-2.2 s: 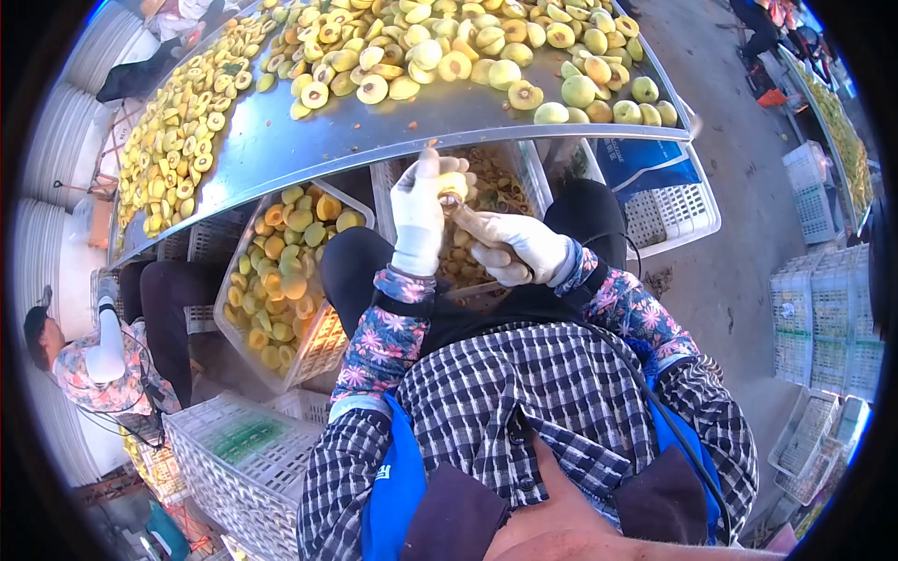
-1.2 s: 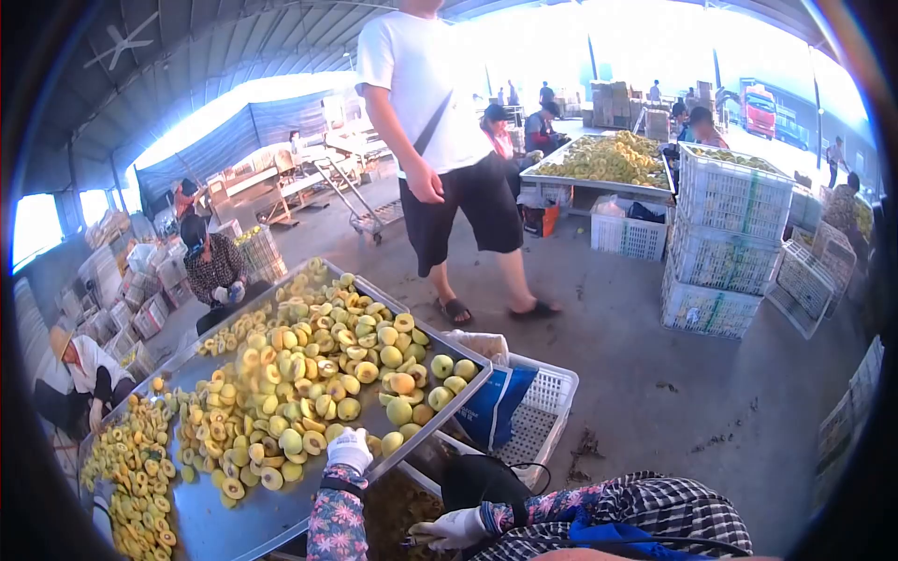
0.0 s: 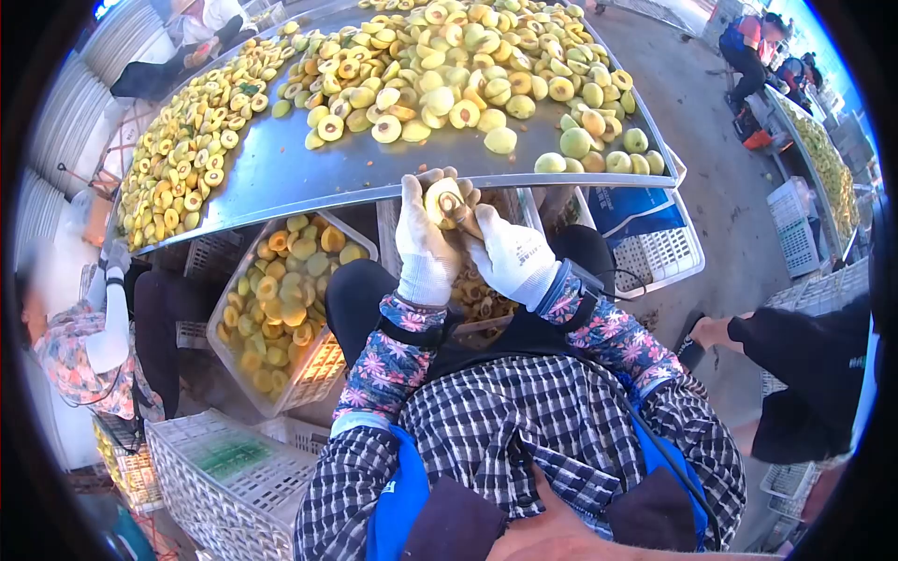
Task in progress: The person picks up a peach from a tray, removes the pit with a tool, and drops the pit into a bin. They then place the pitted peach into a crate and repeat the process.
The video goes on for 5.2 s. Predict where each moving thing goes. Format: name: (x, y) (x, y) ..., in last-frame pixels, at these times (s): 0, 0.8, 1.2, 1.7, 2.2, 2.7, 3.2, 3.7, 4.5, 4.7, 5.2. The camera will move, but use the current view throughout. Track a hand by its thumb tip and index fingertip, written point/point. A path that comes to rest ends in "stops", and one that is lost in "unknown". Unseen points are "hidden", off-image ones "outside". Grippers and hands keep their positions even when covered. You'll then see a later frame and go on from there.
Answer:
pitting tool: (464, 217) (466, 224) (467, 231) (460, 240) (481, 267) (484, 274) (498, 207) (469, 209) (471, 212) (473, 221) (469, 236)
yellow peach half: (443, 202) (446, 206) (450, 215) (449, 222) hidden hidden hidden hidden hidden hidden hidden
yellow-green peach half: (500, 140) (500, 140) (500, 140) (500, 140) (500, 140) (509, 135) (450, 156) (450, 193) (455, 192) (460, 198) (465, 212)
left hand: (404, 180)/(437, 176) (400, 189)/(431, 185) (410, 177)/(449, 190) (418, 176)/(453, 202) (296, 209)/(294, 210) (518, 147)/(510, 126) (423, 139)/(452, 130) (407, 168)/(436, 166) (418, 179)/(439, 170) (426, 176)/(449, 170) (445, 182)/(459, 187)
right hand: (469, 244)/(479, 220) (466, 251)/(480, 229) (472, 257)/(475, 234) (478, 253)/(461, 270) (495, 286)/(488, 262) (503, 296)/(483, 267) (505, 236)/(509, 207) (470, 235)/(481, 210) (471, 240)/(481, 218) (475, 247)/(486, 226) (481, 242)/(469, 259)

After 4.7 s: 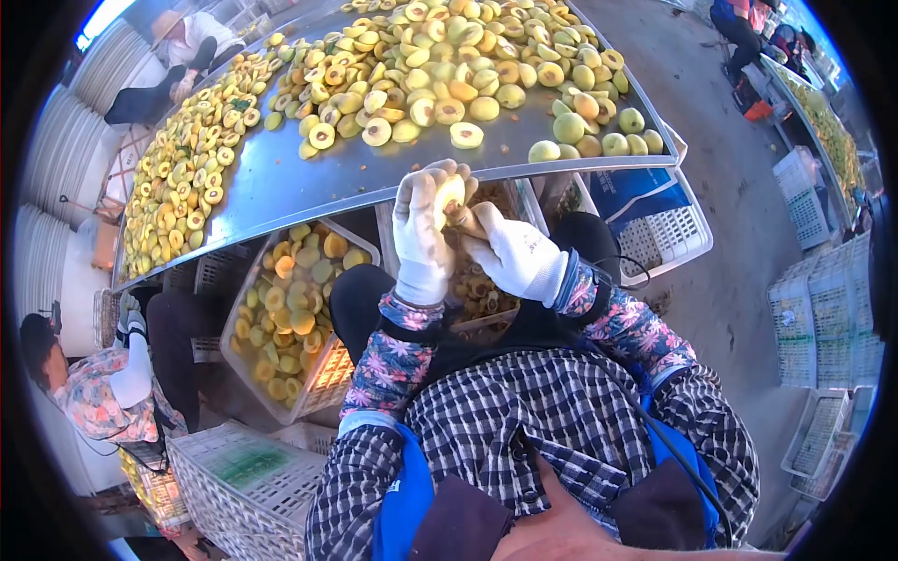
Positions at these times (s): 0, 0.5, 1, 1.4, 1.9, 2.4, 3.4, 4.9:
pitting tool: (464, 220) (461, 236) (453, 231) (448, 244) (458, 259) (471, 274) (498, 260) (448, 200)
yellow-green peach half: (448, 199) (453, 214) (448, 215) (444, 225) (279, 277) hidden hidden hidden
pale yellow peach half: (466, 135) (466, 135) (466, 135) (466, 135) (466, 135) (466, 135) (472, 145) (431, 177)
left hand: (410, 180)/(434, 171) (431, 184)/(447, 187) (426, 182)/(444, 190) (425, 188)/(437, 198) (256, 260)/(266, 261) (333, 319)/(316, 299) (478, 135)/(462, 133) (394, 153)/(416, 155)
right hand: (468, 246)/(478, 223) (473, 241)/(463, 258) (467, 240)/(457, 261) (462, 245)/(457, 273) (466, 280)/(466, 264) (472, 288)/(470, 263) (500, 277)/(505, 260) (449, 220)/(459, 208)

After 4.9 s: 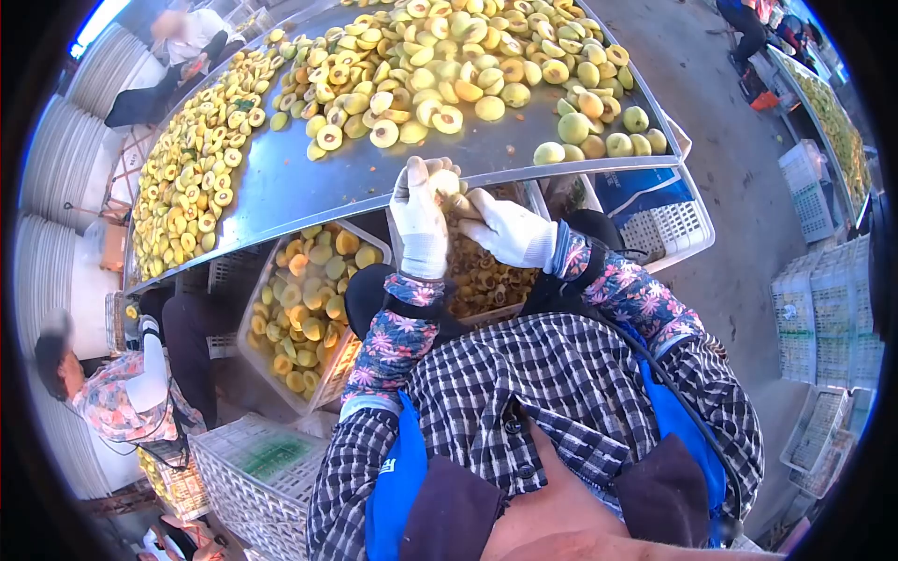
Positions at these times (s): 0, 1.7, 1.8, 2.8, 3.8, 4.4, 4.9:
pitting tool: (462, 206) (489, 249) (493, 249) (497, 271) (442, 187) (443, 204) (483, 263)
yellow peach half: (448, 121) (448, 121) (448, 121) hidden (424, 171) (438, 189) hidden
left hand: (409, 163)/(430, 163) (280, 341)/(268, 336) (290, 339)/(276, 334) (463, 112)/(460, 107) (382, 148)/(413, 141) (409, 156)/(437, 163) (278, 273)/(276, 276)
right hand: (464, 226)/(472, 213) (495, 266)/(495, 252) (500, 265)/(500, 251) (497, 289)/(502, 276) (448, 215)/(458, 185) (463, 214)/(453, 241) (494, 278)/(490, 260)

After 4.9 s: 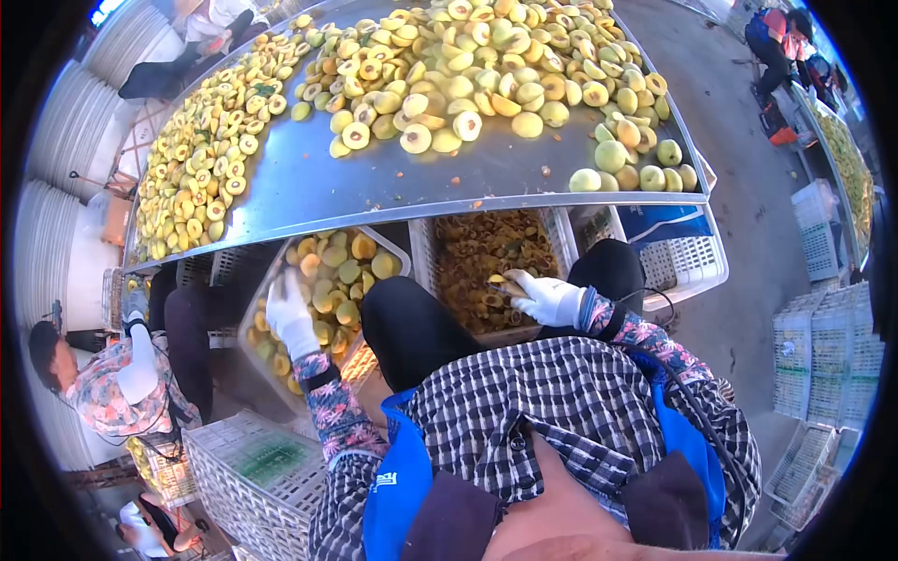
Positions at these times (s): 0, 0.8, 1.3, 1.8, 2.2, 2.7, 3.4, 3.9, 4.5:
pitting tool: (507, 285) (506, 280) (509, 280) (505, 260) (523, 237) (511, 207) (481, 220) (492, 224) (459, 233)
yellow peach half: (467, 126) (490, 112) (498, 127) (500, 189) (458, 201) (478, 204) (515, 213) (488, 210) (436, 226)
left hand: (293, 274)/(289, 276) (484, 124)/(465, 108) (482, 126)/(476, 111) (431, 166)/(455, 152) (416, 168)/(446, 157) (441, 174)/(460, 155) (462, 200)/(470, 180) (466, 190)/(463, 177) (441, 188)/(452, 187)
right hand: (516, 301)/(513, 282) (519, 308)/(502, 289) (518, 302)/(500, 284) (511, 276)/(498, 267) (535, 255)/(543, 241) (516, 230)/(523, 203) (486, 242)/(492, 226) (492, 247)/(485, 229) (464, 236)/(465, 256)

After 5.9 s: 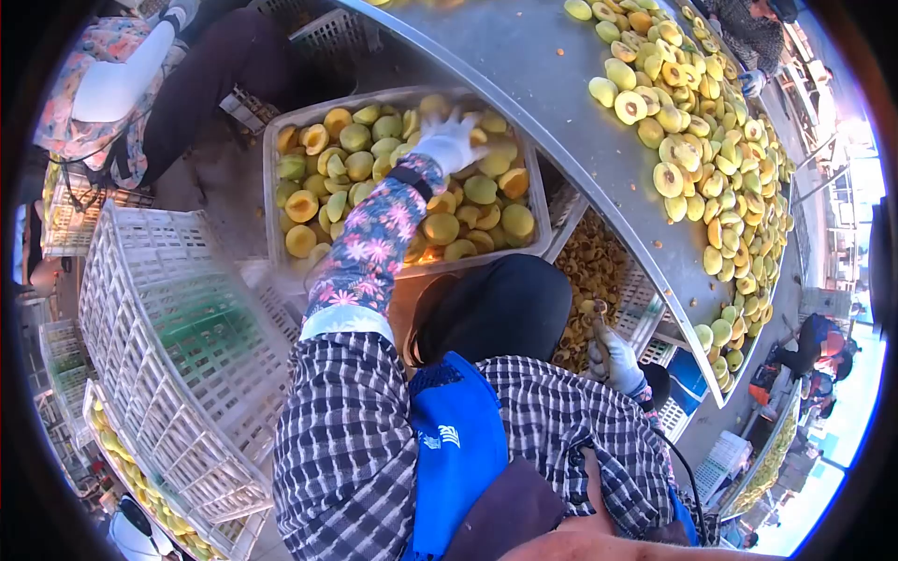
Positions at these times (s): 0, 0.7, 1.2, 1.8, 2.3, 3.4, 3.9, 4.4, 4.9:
pitting tool: (599, 317) (597, 327) (590, 330) (587, 328) (581, 330) (588, 336) (592, 335) (585, 336) (585, 338)
left hand: (482, 145)/(470, 113) (508, 162)/(501, 151) (491, 125)/(494, 119) (504, 123)/(493, 105) (506, 171)/(503, 136) (483, 114)/(471, 99) (408, 192)/(396, 169) (297, 228)/(276, 212) (305, 248)/(284, 231)
right hand: (601, 325)/(594, 332) (601, 336)/(590, 346) (595, 337)/(588, 347) (587, 340)/(577, 332) (587, 336)/(576, 347) (591, 341)/(582, 349) (594, 344)/(586, 352) (592, 343)/(581, 350) (588, 348)/(581, 356)

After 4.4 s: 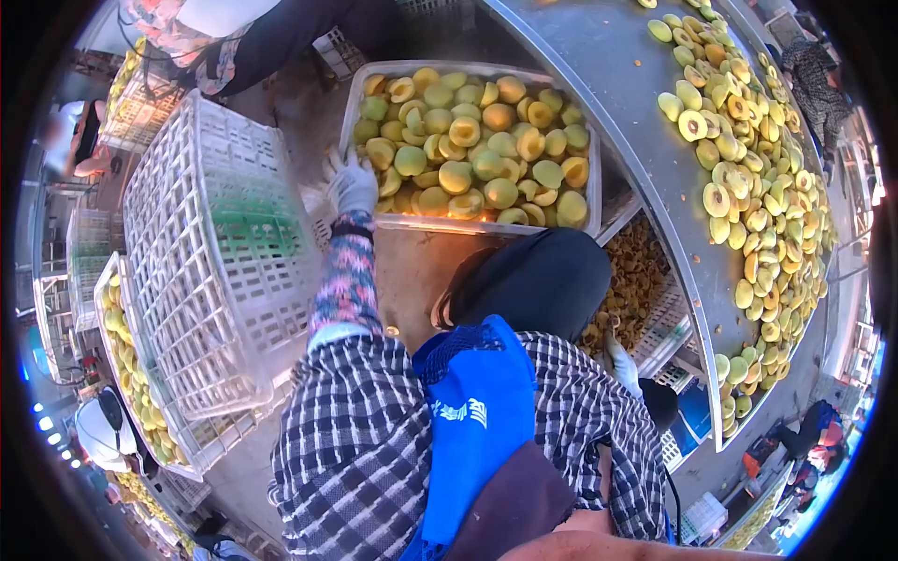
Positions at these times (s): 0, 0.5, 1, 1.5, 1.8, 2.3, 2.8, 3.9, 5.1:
pitting tool: (610, 331) (611, 331) (614, 336) (626, 344) (628, 361) (627, 358) (629, 371) (618, 356) (643, 343)
left hand: (366, 163)/(350, 144) (370, 182)/(354, 162) (422, 168)/(419, 141) (440, 192)/(433, 160) (472, 207)/(465, 187) (494, 220)/(485, 200) (538, 149)/(519, 119) (508, 111)/(489, 78) (734, 247)/(736, 241)
right hand: (615, 338)/(603, 344) (610, 341)/(602, 349) (616, 349)/(602, 350) (631, 354)/(614, 362) (627, 375)/(615, 376) (630, 366)/(612, 373) (627, 379)/(613, 383) (622, 363)/(611, 374) (630, 364)/(641, 348)

